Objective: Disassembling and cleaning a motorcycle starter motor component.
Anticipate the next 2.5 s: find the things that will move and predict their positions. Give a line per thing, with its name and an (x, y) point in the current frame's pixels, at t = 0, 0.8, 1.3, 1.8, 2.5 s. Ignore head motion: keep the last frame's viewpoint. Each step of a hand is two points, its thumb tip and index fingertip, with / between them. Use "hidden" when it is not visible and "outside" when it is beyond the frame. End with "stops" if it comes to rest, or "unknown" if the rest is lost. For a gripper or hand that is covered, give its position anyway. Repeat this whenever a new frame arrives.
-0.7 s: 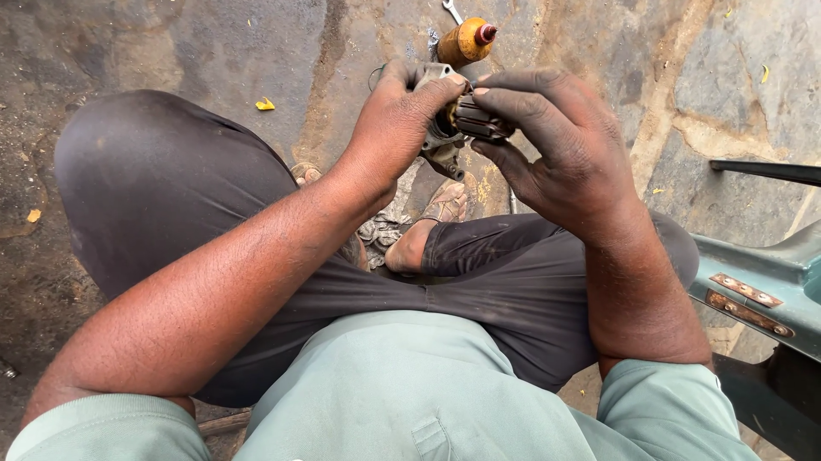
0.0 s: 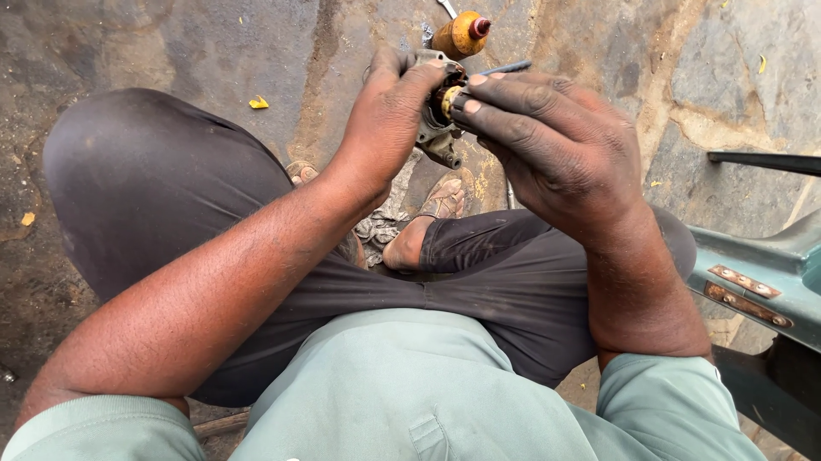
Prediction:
grey metal starter motor end housing: (434, 109) (442, 103) (445, 104) (442, 105) (454, 101)
ribbed motor armature with yellow band: (466, 108) (488, 110) (490, 114) (483, 111) (519, 88)
left hand: (433, 62)/(434, 68) (434, 64)/(429, 65) (439, 62)/(439, 61) (438, 61)/(424, 65) (466, 60)/(446, 54)
right hand: (472, 129)/(465, 106) (476, 144)/(495, 99) (466, 149)/(503, 60) (470, 143)/(506, 91) (509, 100)/(547, 83)

